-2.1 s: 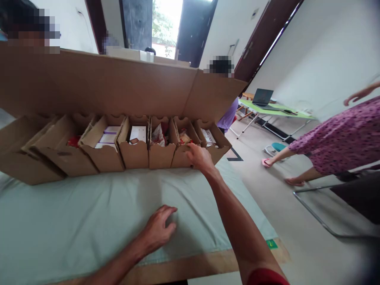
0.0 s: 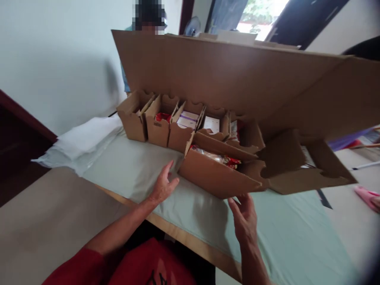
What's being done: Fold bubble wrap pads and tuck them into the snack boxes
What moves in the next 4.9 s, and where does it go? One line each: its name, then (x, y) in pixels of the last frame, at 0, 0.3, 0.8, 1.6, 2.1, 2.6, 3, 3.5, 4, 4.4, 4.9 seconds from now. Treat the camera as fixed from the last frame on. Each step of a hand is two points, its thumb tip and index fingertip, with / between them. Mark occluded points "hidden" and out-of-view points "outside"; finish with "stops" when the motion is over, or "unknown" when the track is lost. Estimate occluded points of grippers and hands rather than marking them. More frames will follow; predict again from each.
bubble wrap sheet: hidden (90, 133) (92, 132) (109, 159) (152, 200) (178, 216) (191, 212) stops
left hand: (175, 178)/(174, 160) (117, 157)/(118, 150) (93, 141)/(92, 141) (112, 184)/(120, 184) (141, 229)/(146, 233) (147, 234)/(159, 218) (163, 209)/(164, 209) (162, 201)/(160, 201) (161, 198)/(159, 185) (161, 199)/(161, 191) (165, 202)/(161, 203)
right hand: (230, 197)/(237, 188) (235, 214)/(237, 209) (231, 213)/(231, 209) (220, 212)/(219, 207) (182, 213)/(180, 188) (203, 239)/(192, 232) (210, 223)/(206, 225) (204, 215)/(208, 203) (208, 218)/(217, 206) (207, 217)/(210, 206) (214, 215)/(215, 209)

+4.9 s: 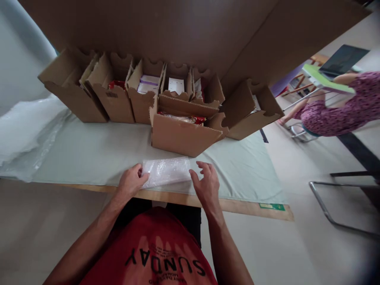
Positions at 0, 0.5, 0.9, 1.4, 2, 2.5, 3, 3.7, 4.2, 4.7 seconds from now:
bubble wrap sheet: (166, 172) (165, 171) (172, 168) (170, 169) (177, 170) (168, 178) (216, 156) (197, 133) (190, 142) (193, 141)
left hand: (146, 173)/(142, 175) (154, 174)/(150, 170) (163, 171)/(157, 166) (160, 174)/(158, 166) (166, 176)/(162, 168) (170, 178)/(169, 170) (175, 142)/(183, 122) (171, 142)/(179, 142) (172, 141)/(180, 141) (174, 133)/(183, 130)
right hand: (191, 169)/(191, 164) (160, 182)/(154, 177) (168, 181)/(160, 178) (171, 179)/(163, 173) (170, 183)/(170, 177) (176, 183)/(176, 170) (223, 157)/(219, 153) (209, 123)/(204, 124) (201, 134)/(198, 138) (203, 123)/(205, 125)

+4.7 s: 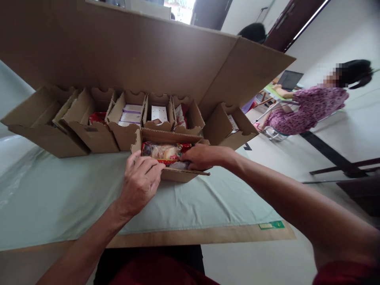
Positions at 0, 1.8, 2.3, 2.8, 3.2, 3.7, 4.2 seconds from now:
cardboard box with cookie packet: (170, 156) (186, 190) (198, 173) (210, 158) (212, 144) (210, 130) (208, 126)
bubble wrap sheet: (179, 165) (204, 178) stops
left hand: (157, 168)/(166, 164) (147, 245)/(140, 218) unknown
right hand: (186, 150)/(188, 153) (219, 171)/(210, 160) unknown

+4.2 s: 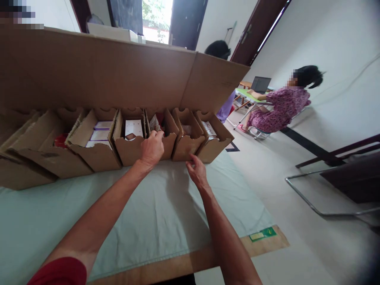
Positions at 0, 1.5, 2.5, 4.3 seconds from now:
cardboard box with snack pouches: (160, 135) (138, 186) (145, 179) (142, 167)
left hand: (158, 140)/(163, 135) (107, 236)/(101, 208) unknown
right hand: (185, 162)/(185, 154) (158, 206)/(161, 185) (162, 207)/(165, 198) (140, 233)/(136, 220)

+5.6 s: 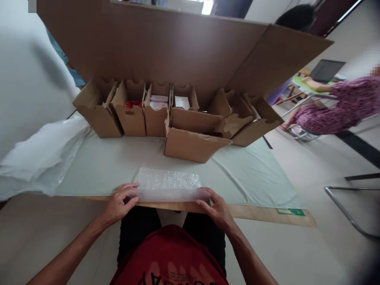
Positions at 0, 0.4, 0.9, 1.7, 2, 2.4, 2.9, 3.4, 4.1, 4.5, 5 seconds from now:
bubble wrap sheet: (168, 185) (170, 181) (173, 181) (183, 177) (183, 178) (185, 178) (175, 180) (175, 182) (181, 185) (177, 178) (182, 188)
left hand: (136, 195)/(139, 196) (140, 183)/(140, 186) (144, 179)/(141, 183) (161, 197)/(169, 190) (158, 199)/(166, 194) (160, 197)/(169, 189) (161, 201)/(166, 192) (158, 193)/(163, 188) (162, 174)/(165, 167) (187, 191)/(195, 190) (187, 220)/(195, 202)
right hand: (197, 199)/(196, 195) (199, 187)/(198, 183) (199, 189)/(199, 180) (202, 195)/(195, 189) (199, 198)/(195, 191) (198, 198)/(194, 189) (195, 201)/(192, 193) (199, 194)/(193, 194) (201, 181)/(201, 171) (201, 190)/(201, 176) (210, 200)/(201, 185)

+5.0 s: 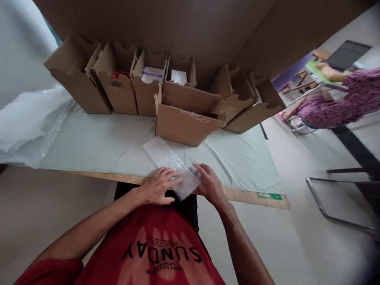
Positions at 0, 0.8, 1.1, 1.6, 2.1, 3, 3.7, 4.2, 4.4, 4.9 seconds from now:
bubble wrap sheet: (171, 167) (166, 168) (166, 168) (166, 166) (168, 166) (171, 166) (169, 179) (175, 184) (182, 180) (211, 113)
left hand: (173, 197)/(182, 181) (158, 182)/(160, 177) (157, 180)/(157, 167) (162, 188)/(169, 184) (159, 177)/(160, 176) (163, 164)/(162, 165) (165, 173)/(165, 169) (162, 181)/(172, 186) (168, 180)/(181, 182) (167, 154)/(176, 150)
right hand: (198, 180)/(191, 166) (175, 178)/(178, 182) (175, 176)/(175, 171) (177, 186)/(175, 175) (176, 179)/(172, 174) (173, 167)/(174, 155) (176, 171)/(174, 166) (179, 179)/(176, 179) (184, 179)/(183, 183) (217, 112)/(219, 113)

